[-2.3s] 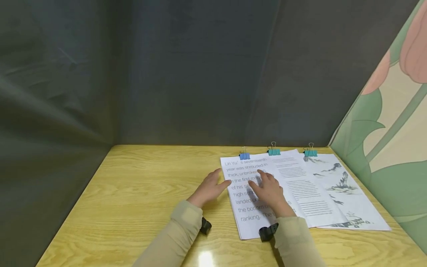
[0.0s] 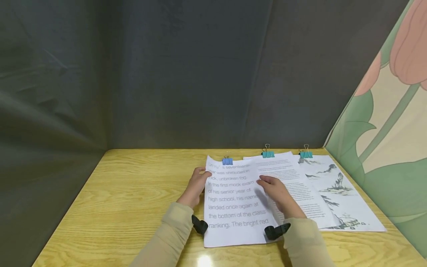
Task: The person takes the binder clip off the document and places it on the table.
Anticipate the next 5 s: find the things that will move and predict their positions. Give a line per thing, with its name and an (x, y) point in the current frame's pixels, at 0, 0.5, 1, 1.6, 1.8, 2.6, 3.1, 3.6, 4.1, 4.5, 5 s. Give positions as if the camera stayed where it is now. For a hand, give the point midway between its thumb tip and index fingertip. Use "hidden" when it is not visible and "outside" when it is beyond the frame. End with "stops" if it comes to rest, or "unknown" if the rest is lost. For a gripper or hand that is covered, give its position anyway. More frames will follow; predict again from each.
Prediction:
large-print document: (236, 199) (226, 204) (217, 213) (208, 218) (205, 220) (206, 220) (205, 218) (205, 217) (205, 220) (205, 218) (206, 215)
blue binder clip: (228, 161) (220, 165) (209, 173) (204, 177) (202, 177) (203, 177) (204, 173) (205, 171) (206, 173) (203, 170) (200, 168)
left hand: (213, 170) (202, 172) (194, 179) (191, 181) (191, 179) (189, 175) (188, 172) (188, 170) (190, 172) (188, 171) (185, 170)
right hand: (264, 180) (257, 180) (243, 185) (235, 192) (234, 194) (235, 190) (237, 176) (236, 177) (237, 179) (232, 173) (229, 169)

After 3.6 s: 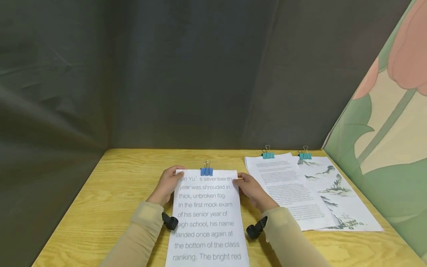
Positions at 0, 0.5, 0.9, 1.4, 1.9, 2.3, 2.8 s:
blue binder clip: (207, 171) (207, 173) (205, 171) (202, 169) (197, 166) stops
left hand: (190, 170) (192, 172) (189, 171) (186, 170) (193, 158) (200, 153) (202, 154)
right hand: (238, 178) (239, 180) (234, 173) (230, 170) (226, 166) (225, 162) (225, 162)

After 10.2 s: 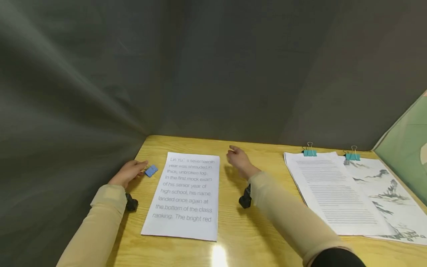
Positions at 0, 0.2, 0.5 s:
left hand: (150, 163) (148, 161) (143, 147)
right hand: (234, 148) (255, 137) (276, 134)

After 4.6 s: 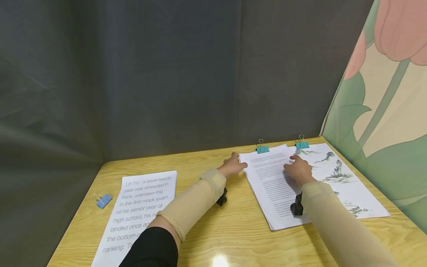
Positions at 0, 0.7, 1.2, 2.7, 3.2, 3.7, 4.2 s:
small-print document: (278, 185) (271, 189) (262, 192) (249, 215) (248, 212) (250, 215) (251, 215)
teal binder clip: (262, 149) (258, 151) (251, 155) (234, 169) (230, 170) (227, 171) (226, 172)
left hand: (247, 159) (244, 158) (235, 159) (230, 170) (229, 168) stops
right hand: (295, 163) (298, 163) (286, 167) (265, 169) (260, 166) (258, 167) (257, 178)

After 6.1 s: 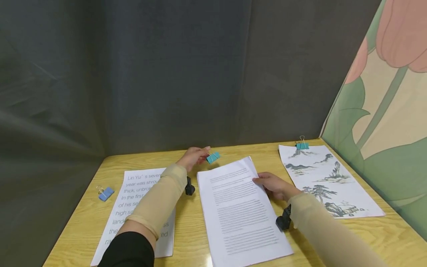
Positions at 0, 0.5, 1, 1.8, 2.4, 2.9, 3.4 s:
small-print document: (238, 208) (220, 208) (214, 209) (208, 215) stops
teal binder clip: (213, 157) (199, 154) (198, 156) (198, 160) stops
left hand: (215, 150) (201, 148) (200, 149) (200, 154) (198, 154) (211, 145) (236, 151)
right hand: (255, 181) (243, 182) (236, 183) (232, 184) (236, 189) (248, 184) (263, 176)

